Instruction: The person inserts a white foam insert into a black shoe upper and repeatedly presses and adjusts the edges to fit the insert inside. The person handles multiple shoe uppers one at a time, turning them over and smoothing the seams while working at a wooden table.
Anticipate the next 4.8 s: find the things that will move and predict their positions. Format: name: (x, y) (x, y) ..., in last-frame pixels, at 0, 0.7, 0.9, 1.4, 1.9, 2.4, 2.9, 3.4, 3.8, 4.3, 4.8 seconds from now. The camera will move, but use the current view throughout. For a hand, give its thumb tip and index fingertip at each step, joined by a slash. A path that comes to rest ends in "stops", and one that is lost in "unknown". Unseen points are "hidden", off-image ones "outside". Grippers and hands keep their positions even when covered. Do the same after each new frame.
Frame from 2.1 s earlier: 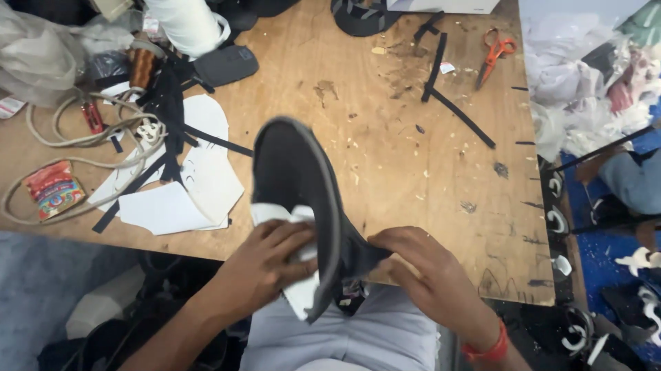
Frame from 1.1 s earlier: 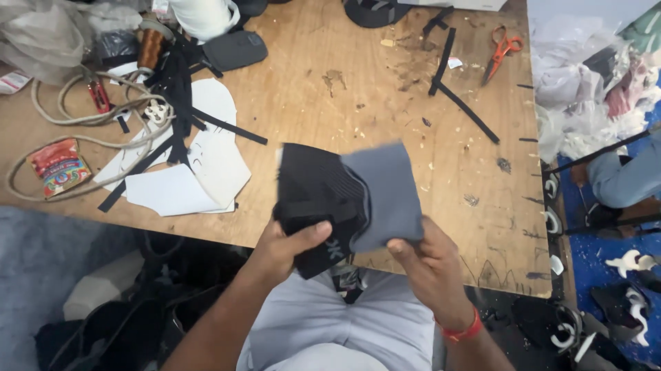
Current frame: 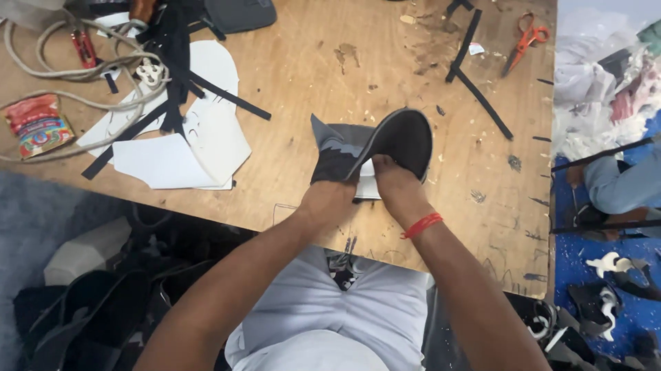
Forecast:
black and grey shoe upper: (374, 146) (378, 148) (372, 142) (379, 157) (353, 147) (377, 143) (374, 171) (387, 165) (362, 129) (360, 163) (353, 160)
left hand: (352, 198)/(352, 185) (345, 193)/(353, 172) (345, 190)/(356, 163) (351, 195)/(355, 181) (372, 197)/(368, 172) (369, 206)/(362, 192) (379, 181)/(385, 165) (374, 195)/(376, 177) (356, 155)/(360, 146) (344, 215)/(356, 197) (347, 177)/(347, 155)
right hand: (384, 175)/(376, 165) (381, 166)/(383, 172) (375, 182)/(369, 160) (376, 177)/(380, 173) (359, 171)/(360, 169) (368, 176)/(372, 179) (371, 183)/(367, 158) (368, 183)/(370, 176) (374, 200)/(370, 179) (373, 201)/(368, 178) (370, 196)/(362, 175)

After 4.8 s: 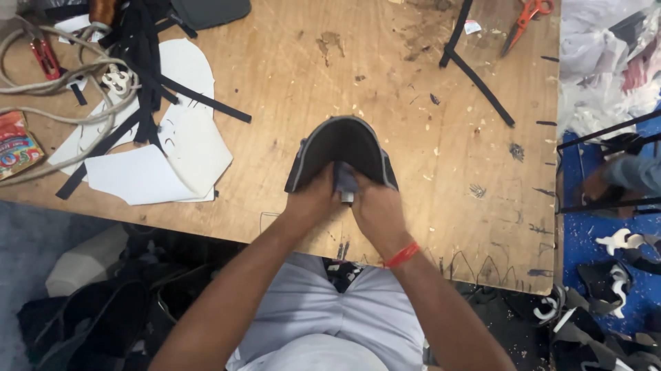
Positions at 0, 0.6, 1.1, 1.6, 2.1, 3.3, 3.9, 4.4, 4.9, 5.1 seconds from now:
black and grey shoe upper: (342, 153) (364, 142) (363, 137) (363, 166) (370, 161) (305, 146) (318, 156) (323, 162) (325, 161) (322, 157)
left hand: (336, 171)/(336, 148) (355, 166)/(356, 165) (346, 165)/(349, 158) (356, 194)/(362, 169) (337, 212)/(348, 196) (321, 163)/(327, 149) (345, 171)/(348, 150) (338, 171)/(347, 147) stops
right hand: (361, 191)/(352, 169) (369, 186)/(363, 161) (369, 178)/(362, 156) (364, 194)/(364, 159) (380, 180)/(371, 171) (339, 172)/(339, 157) (360, 170)/(359, 162) (352, 182)/(352, 178) (354, 175)/(352, 163) (350, 183)/(350, 175)

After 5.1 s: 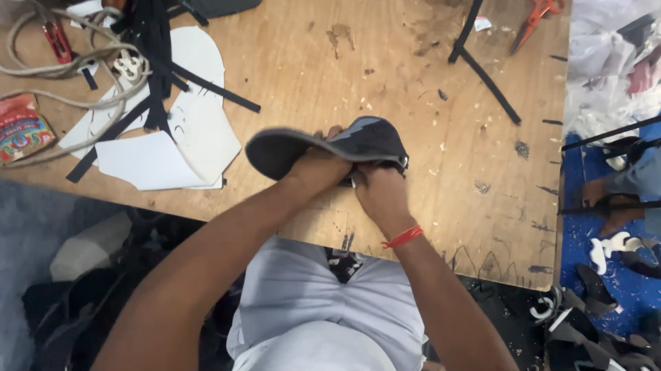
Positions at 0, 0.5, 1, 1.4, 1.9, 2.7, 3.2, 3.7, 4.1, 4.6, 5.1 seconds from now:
black and grey shoe upper: (330, 147) (329, 159) (339, 177) (335, 159) (340, 161) (343, 164) (311, 161) (369, 141) (369, 154) stops
left hand: (347, 161)/(358, 142) (347, 169)/(355, 150) (345, 202)/(353, 169) (335, 184)/(346, 149) (340, 185)/(346, 151) (353, 217)/(348, 195) (364, 197)/(365, 168) (353, 189)/(352, 143) (339, 170)/(345, 145) (336, 164)/(343, 143) (338, 167)/(348, 151)
right hand: (358, 174)/(357, 166) (360, 188)/(360, 182) (344, 219)/(352, 190) (338, 218)/(351, 177) (365, 190)/(364, 185) (326, 177)/(328, 158) (366, 151)/(355, 133) (361, 175)/(343, 152) (363, 156)/(353, 140) (354, 150)/(355, 134) (362, 153)/(355, 136)

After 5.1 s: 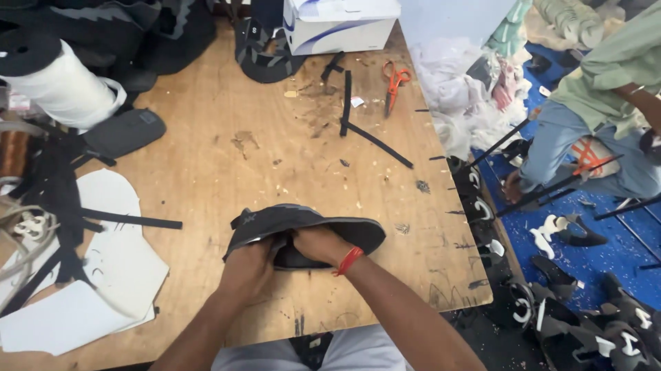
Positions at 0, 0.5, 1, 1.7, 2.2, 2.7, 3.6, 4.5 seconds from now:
black and grey shoe upper: (299, 227) (299, 235) (291, 229) (293, 224) (294, 228) (200, 317) hidden hidden
left hand: (271, 250)/(276, 233) (293, 282)/(281, 246) (305, 287)/(291, 249) (308, 303)/(289, 266) (279, 274)/(302, 244) (194, 297)/(215, 253) (256, 164)/(256, 166) (254, 177)/(254, 165)
right hand: (292, 229)/(281, 217) (302, 253)/(290, 233) (303, 268)/(291, 264) (282, 245)/(274, 231) (273, 274)/(263, 250) (252, 352)/(244, 337) outside (203, 124)/(221, 121)

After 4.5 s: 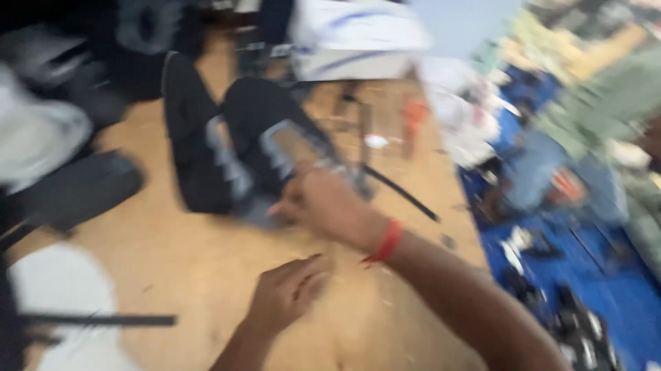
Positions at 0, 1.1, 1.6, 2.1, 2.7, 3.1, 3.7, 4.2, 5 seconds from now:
black and grey shoe upper: (205, 149) outside outside (330, 317) (355, 311) (373, 302) (376, 300) (368, 294) (364, 311)
black and grey shoe upper: (284, 129) (372, 195) stops
right hand: (277, 211)/(295, 206) outside outside outside/(347, 354) (374, 341)/(367, 327) (386, 323)/(381, 319) (387, 318)/(387, 321) (388, 320)/(383, 320) (387, 358)/(380, 343)

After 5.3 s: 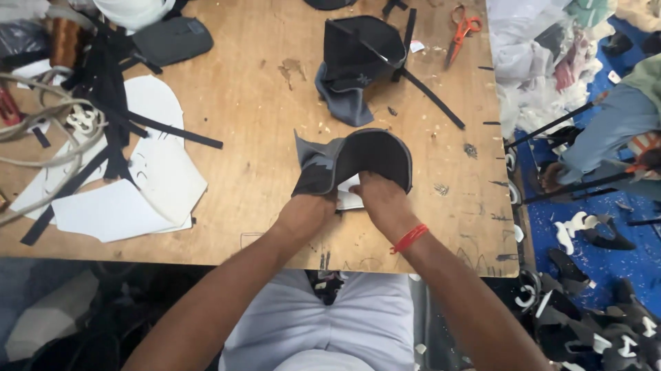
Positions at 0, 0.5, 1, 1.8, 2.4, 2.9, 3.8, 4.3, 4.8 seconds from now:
black and grey shoe upper: (353, 163) (357, 163) (359, 162) (336, 136) (311, 159) (330, 168) (330, 167) (328, 165) (329, 141)
left hand: (329, 206)/(331, 193) (329, 205)/(336, 187) (353, 197)/(350, 180) (350, 194)/(347, 171) (338, 202)/(339, 185) (331, 191)/(334, 165) (337, 202)/(334, 194) (320, 198)/(318, 199) (311, 173)/(316, 157)
right hand: (357, 188)/(363, 183) (367, 185)/(361, 181) (369, 186)/(366, 179) (335, 176)/(337, 168) (318, 175)/(322, 169) (329, 170)/(325, 161) (323, 182)/(328, 159) (321, 186)/(319, 179) (351, 204)/(338, 180)

